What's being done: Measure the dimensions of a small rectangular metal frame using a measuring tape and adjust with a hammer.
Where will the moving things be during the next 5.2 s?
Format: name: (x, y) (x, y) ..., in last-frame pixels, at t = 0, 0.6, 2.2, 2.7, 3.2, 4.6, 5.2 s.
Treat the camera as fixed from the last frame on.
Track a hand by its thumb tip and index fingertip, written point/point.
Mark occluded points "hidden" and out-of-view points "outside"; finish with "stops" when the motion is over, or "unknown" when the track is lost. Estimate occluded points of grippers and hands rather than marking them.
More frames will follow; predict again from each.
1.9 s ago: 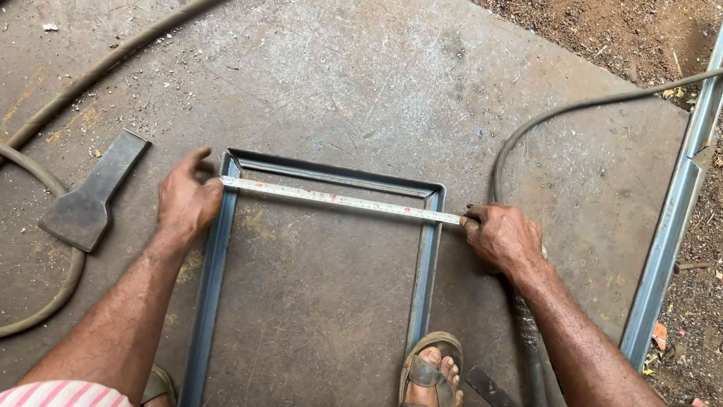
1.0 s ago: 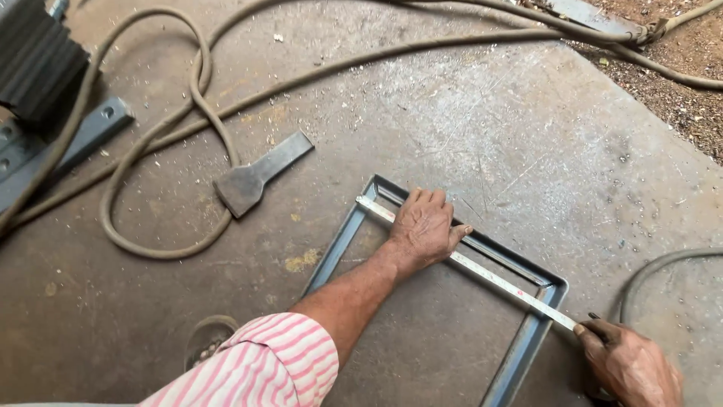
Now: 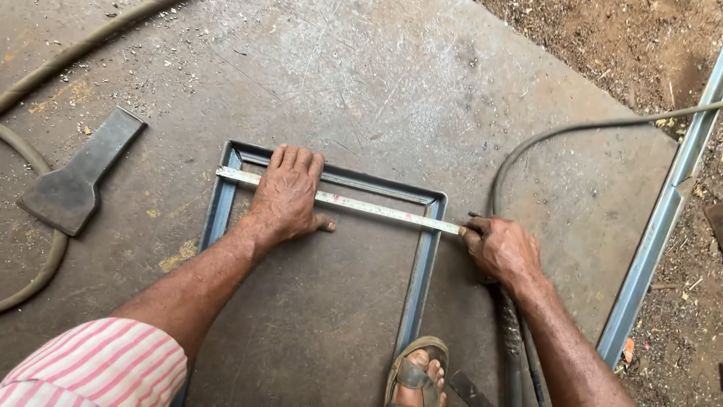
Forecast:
blue tape measure: (472, 233) (446, 246) (344, 313) stops
small sledge hammer: (511, 326) (511, 326) (511, 326) (511, 326) (431, 184) (285, 145) (320, 130)
left hand: (335, 233)/(316, 157) (334, 227)/(318, 151) (327, 225)/(315, 142) (332, 225)/(315, 146) (355, 210)/(319, 142) (348, 206)/(323, 146) (348, 205)/(318, 147)
right hand: (462, 231)/(468, 223) (443, 248)/(451, 235) unknown

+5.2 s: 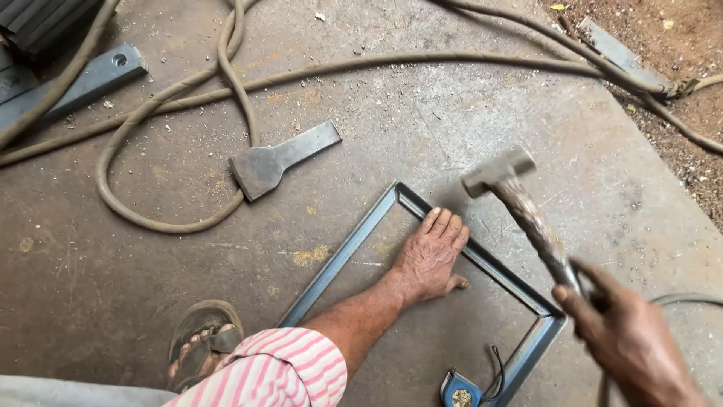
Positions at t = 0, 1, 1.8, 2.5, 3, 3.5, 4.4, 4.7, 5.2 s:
blue tape measure: (461, 392) (461, 392) (461, 392) (461, 392) (451, 398) (440, 378) (475, 273) (478, 272) (543, 343)
small sledge hammer: (542, 237) (443, 182) (595, 217) (659, 374) outside stops
left hand: (467, 284)/(463, 223) (468, 287)/(463, 222) (455, 286)/(453, 227) (452, 278)/(449, 229) (447, 262)/(447, 233) (451, 253)/(444, 230) (440, 266)/(448, 254) (447, 270)/(454, 255) (435, 264)/(448, 265)
right hand: (562, 295)/(576, 269) (492, 199)/(456, 184) (619, 285)/(636, 248) outside outside/(437, 372) (433, 373)/(436, 351) (457, 268)/(464, 257) (456, 269)/(475, 257) (522, 341)/(525, 330)

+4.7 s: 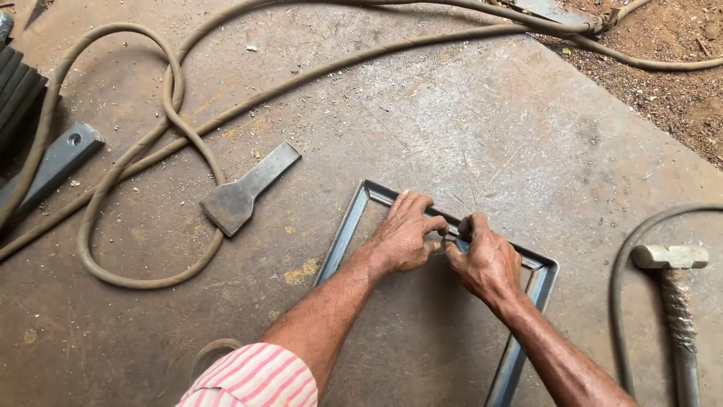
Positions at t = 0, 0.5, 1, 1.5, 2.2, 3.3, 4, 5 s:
blue tape measure: (461, 243) (541, 294) (508, 335) (504, 313) (627, 344) (624, 342) (430, 374) hidden
left hand: (440, 250)/(444, 234) (427, 248)/(441, 245) (463, 235)/(436, 216) (454, 238)/(432, 228) (451, 237)/(440, 225) (437, 241)/(433, 236) (431, 231)/(425, 229) (409, 230)/(422, 207)
right hand: (448, 247)/(464, 230) (532, 299)/(534, 288) (501, 331)/(507, 327) (500, 309)/(508, 306) (592, 334)/(598, 332) (593, 332)/(600, 330) (436, 374)/(427, 363) (461, 264)/(464, 219)

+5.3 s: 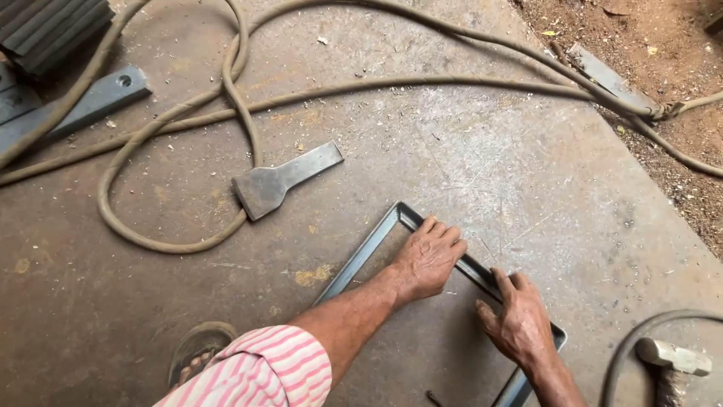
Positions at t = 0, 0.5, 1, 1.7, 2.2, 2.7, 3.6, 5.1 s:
small sledge hammer: (673, 380) (673, 380) (673, 380) (673, 380) outside (681, 245) (600, 250) (675, 395)
left hand: (442, 263)/(456, 249) (443, 264)/(461, 240) (441, 264)/(457, 241) (442, 265)/(463, 248) (439, 257)/(460, 239) (433, 251)/(459, 238) (439, 255)/(458, 241) (433, 238)/(444, 212)
right hand: (481, 305)/(499, 266) (467, 293)/(488, 255) (481, 308)/(493, 259) outside outside (713, 315)/(718, 306) (649, 302)/(651, 291) outside

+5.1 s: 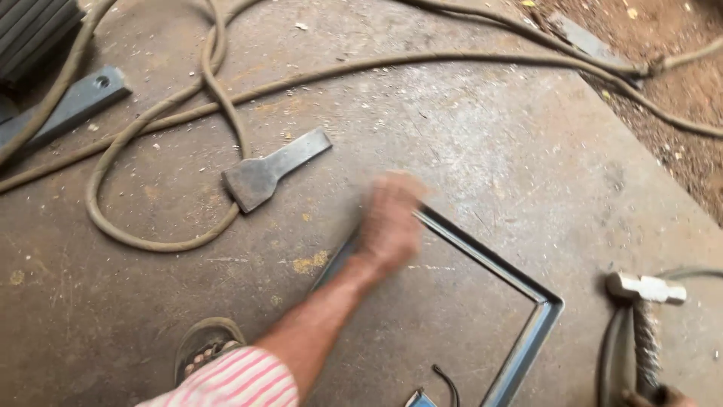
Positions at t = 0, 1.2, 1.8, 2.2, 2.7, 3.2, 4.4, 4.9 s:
blue tape measure: (420, 400) (437, 397) (501, 370) (599, 402) (616, 374) (618, 383) (593, 372) (582, 361)
left hand: (409, 218)/(417, 192) (382, 209)/(371, 188) (471, 374)/(456, 341) (402, 223)/(400, 220) (363, 208)/(355, 202) (411, 215)/(409, 185) (438, 228)/(437, 225) (425, 223)/(435, 225)
right hand: (625, 391)/(648, 393) outside/(410, 385) (454, 381)/(504, 327) (524, 387)/(529, 371) (555, 356)/(562, 354) (546, 355)/(551, 350) (542, 352)/(548, 347) (541, 353)/(545, 350)

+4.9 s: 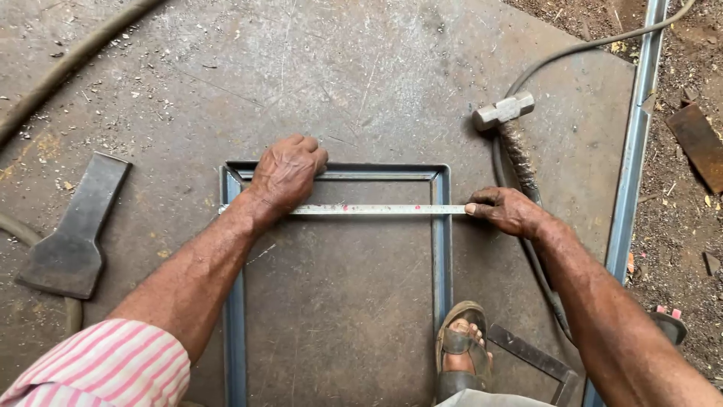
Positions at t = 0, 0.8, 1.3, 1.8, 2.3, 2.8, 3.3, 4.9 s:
left hand: (305, 167)/(316, 163) (305, 168)/(314, 164) (320, 168)/(314, 165) (320, 169)/(314, 164) (320, 168)/(315, 166) (315, 161)/(317, 161) (316, 165)/(319, 161) (312, 171)/(307, 157)

